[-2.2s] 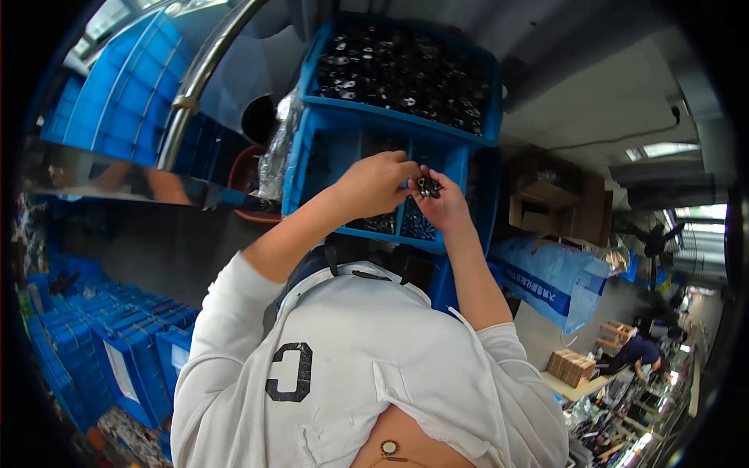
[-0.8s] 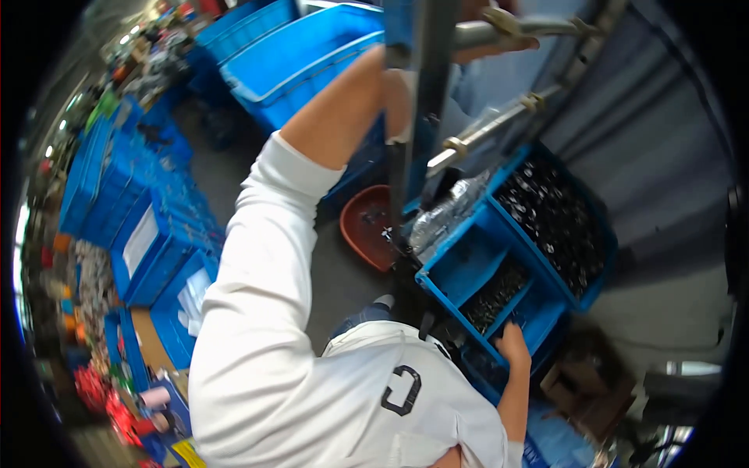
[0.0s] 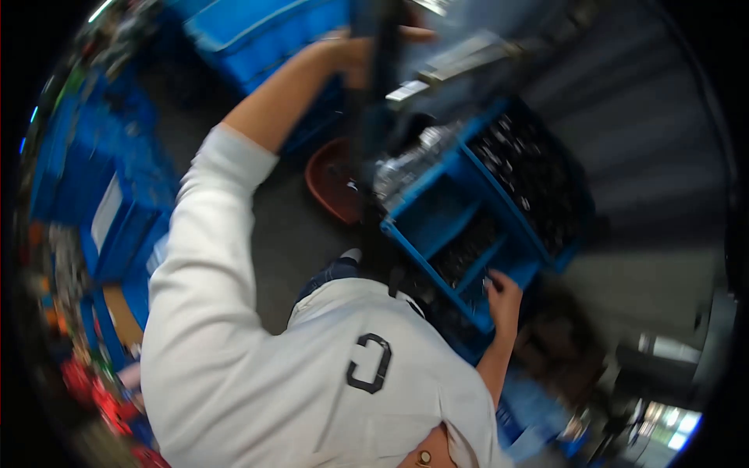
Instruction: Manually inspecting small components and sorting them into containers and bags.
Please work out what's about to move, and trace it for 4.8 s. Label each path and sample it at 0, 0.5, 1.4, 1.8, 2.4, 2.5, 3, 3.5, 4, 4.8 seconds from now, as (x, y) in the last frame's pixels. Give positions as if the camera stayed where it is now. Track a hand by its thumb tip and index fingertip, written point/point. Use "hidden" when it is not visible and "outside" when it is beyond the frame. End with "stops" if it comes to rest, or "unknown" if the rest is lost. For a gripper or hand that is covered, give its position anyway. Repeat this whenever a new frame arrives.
handful of small metal parts and screws: (495, 283) (505, 267) (525, 231) (503, 271) (496, 270) (498, 272) (494, 288) (495, 290) (484, 236) hidden
left hand: (402, 46)/(400, 39) (387, 47)/(385, 40) (430, 211)/(433, 207) (436, 196)/(436, 195) (424, 208)/(424, 205) (426, 208)/(426, 204) (487, 227)/(487, 223) (477, 244)/(476, 240) (455, 258)/(468, 251) (388, 221)/(412, 205)
right hand: (490, 285)/(491, 275) (527, 249)/(519, 253) (529, 221)/(526, 233) (510, 266)/(502, 261) (508, 264)/(495, 261) (511, 266)/(496, 263) (512, 282)/(499, 272) (512, 285)/(498, 276) (497, 222)/(488, 216) (502, 266)/(516, 251)

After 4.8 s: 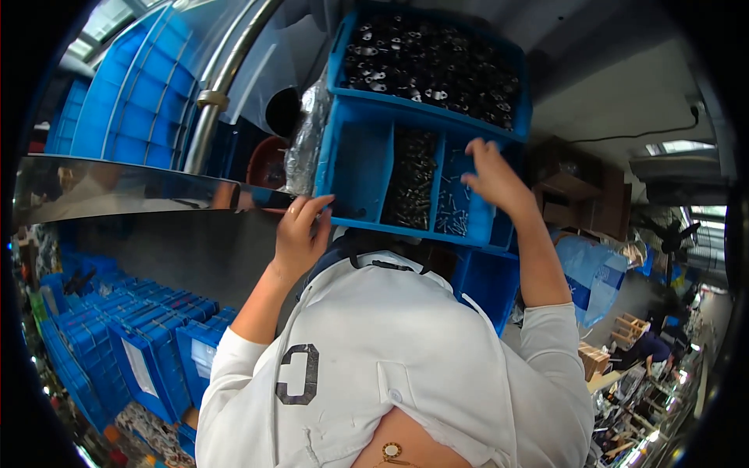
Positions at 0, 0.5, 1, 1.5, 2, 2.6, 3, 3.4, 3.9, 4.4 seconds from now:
handful of small metal parts and screws: hidden hidden (485, 184) (484, 180) (483, 175) (477, 211) (472, 205) (461, 210) hidden hidden
left hand: (322, 215)/(330, 187) (354, 147)/(354, 138) (351, 145)/(352, 145) (358, 153)/(357, 148) (364, 145)/(373, 143) (394, 135)/(399, 142) (415, 151)/(403, 147) (458, 200)/(460, 190) (321, 230)/(318, 208) (297, 223)/(298, 195)
right hand: (464, 175)/(469, 151) (446, 216)/(442, 202) (484, 168)/(477, 174) (433, 89)/(449, 99) (486, 166)/(474, 171) (488, 190)/(470, 200) (489, 189)/(467, 188) (471, 185)/(456, 180) (356, 92)/(342, 100) (397, 90)/(403, 80)

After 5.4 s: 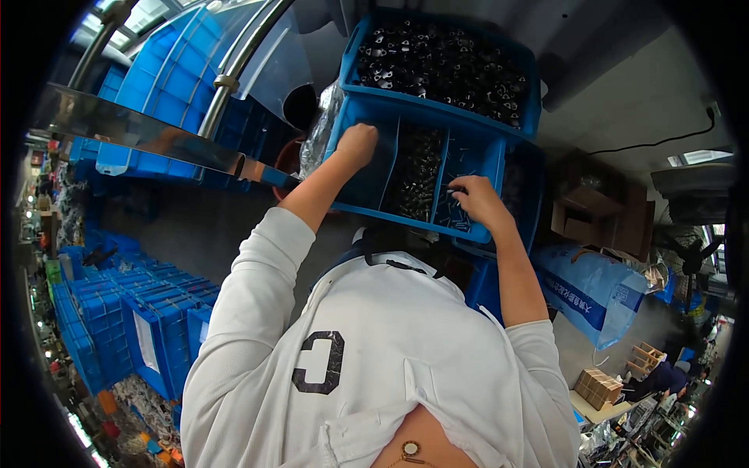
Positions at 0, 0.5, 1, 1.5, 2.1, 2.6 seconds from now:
handful of small metal parts and screws: hidden (475, 214) (499, 93) (506, 104) (464, 198) (484, 192)
left hand: (366, 143)/(368, 141) (390, 147)/(394, 147) (412, 155)/(415, 147) (389, 155)/(382, 148) (474, 163)/(478, 160) (468, 112)/(471, 110)
right hand: (457, 196)/(453, 187) (477, 196)/(470, 188) (486, 86)/(490, 95) (496, 88)/(496, 97) (474, 176)/(469, 175) (493, 177)/(487, 176)

